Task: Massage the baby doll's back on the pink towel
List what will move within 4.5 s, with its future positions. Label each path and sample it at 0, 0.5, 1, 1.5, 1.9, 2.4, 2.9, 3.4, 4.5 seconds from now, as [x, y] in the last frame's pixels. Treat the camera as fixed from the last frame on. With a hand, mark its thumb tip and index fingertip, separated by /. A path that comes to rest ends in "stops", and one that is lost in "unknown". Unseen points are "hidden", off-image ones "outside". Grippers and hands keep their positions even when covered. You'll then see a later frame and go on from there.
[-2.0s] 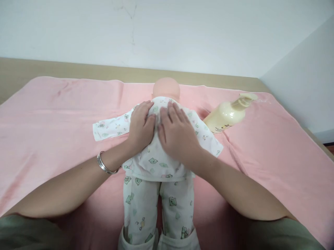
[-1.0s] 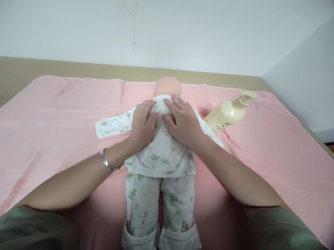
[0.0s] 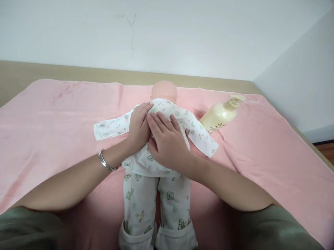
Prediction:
left hand: [150, 112]/[156, 108] [152, 113]/[152, 104] [150, 118]/[154, 106] [153, 111]/[155, 106] [154, 113]/[154, 104] [153, 112]/[152, 103] [156, 115]/[153, 105] [154, 110]/[154, 104] [156, 112]/[156, 108]
right hand: [152, 136]/[147, 115] [161, 120]/[163, 105] [161, 117]/[157, 103] [161, 120]/[162, 105] [161, 121]/[166, 107] [162, 120]/[169, 107] [165, 116]/[171, 106] [164, 114]/[171, 101] [161, 123]/[167, 110]

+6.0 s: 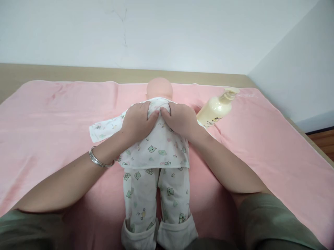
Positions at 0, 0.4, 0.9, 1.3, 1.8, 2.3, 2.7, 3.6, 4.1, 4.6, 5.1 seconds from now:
left hand: [157, 108]/[152, 113] [157, 109]/[153, 115] [157, 113]/[155, 111] [153, 106]/[155, 109] [151, 108]/[154, 110] [150, 109]/[150, 101] [154, 116]/[157, 106] [152, 112]/[154, 105] [149, 114]/[148, 106] [150, 112]/[154, 103] [150, 112]/[153, 103]
right hand: [162, 106]/[168, 116] [162, 106]/[167, 112] [163, 107]/[166, 109] [159, 114]/[163, 106] [158, 117]/[165, 106] [157, 120]/[164, 106] [160, 111]/[166, 100] [161, 122]/[165, 119] [158, 116]/[155, 103] [160, 115]/[156, 99] [160, 115]/[155, 98]

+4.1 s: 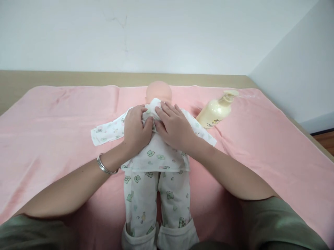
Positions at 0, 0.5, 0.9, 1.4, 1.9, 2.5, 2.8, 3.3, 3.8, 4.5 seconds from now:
left hand: [148, 117]/[148, 109] [150, 115]/[154, 106] [150, 115]/[153, 106] [149, 116]/[151, 105] [179, 146]/[185, 137] [213, 88]/[226, 98] [211, 82]/[220, 85] [198, 91]/[208, 86] [181, 93]/[189, 86] [149, 59]/[216, 59]
right hand: [157, 119]/[154, 106] [159, 118]/[155, 102] [159, 118]/[155, 101] [151, 132]/[152, 113] [201, 123]/[198, 95] [285, 70]/[294, 88] unknown

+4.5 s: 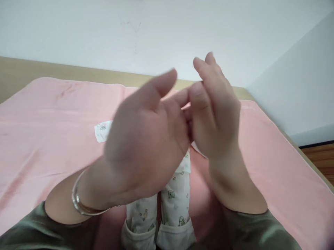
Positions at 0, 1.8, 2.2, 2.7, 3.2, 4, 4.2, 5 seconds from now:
left hand: [176, 70]/[231, 77] [157, 100]/[154, 106] [164, 112]/[158, 110] [162, 108]/[156, 111] [163, 112]/[159, 111] [161, 110]/[157, 116] [159, 106]/[154, 117] [163, 114]/[157, 113]
right hand: [203, 78]/[195, 56] [179, 94]/[182, 90] [167, 104]/[174, 108] [166, 116]/[170, 115] [166, 109]/[168, 113] [167, 110]/[171, 116] stops

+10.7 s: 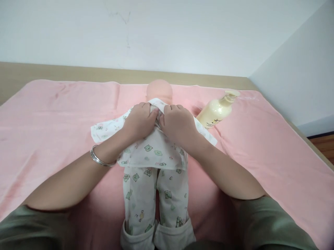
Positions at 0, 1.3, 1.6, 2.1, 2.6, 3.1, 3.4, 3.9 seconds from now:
left hand: [156, 107]/[153, 116] [155, 108]/[152, 114] [160, 116]/[156, 107] [154, 107]/[150, 114] [155, 109]/[154, 111] [149, 106]/[151, 113] [158, 115]/[156, 107] [154, 109]/[152, 112]
right hand: [162, 112]/[166, 117] [163, 112]/[166, 117] [165, 105]/[167, 117] [161, 107]/[167, 117] [162, 107]/[168, 115] [158, 117]/[165, 108] [162, 109]/[167, 108] [162, 109]/[166, 116]

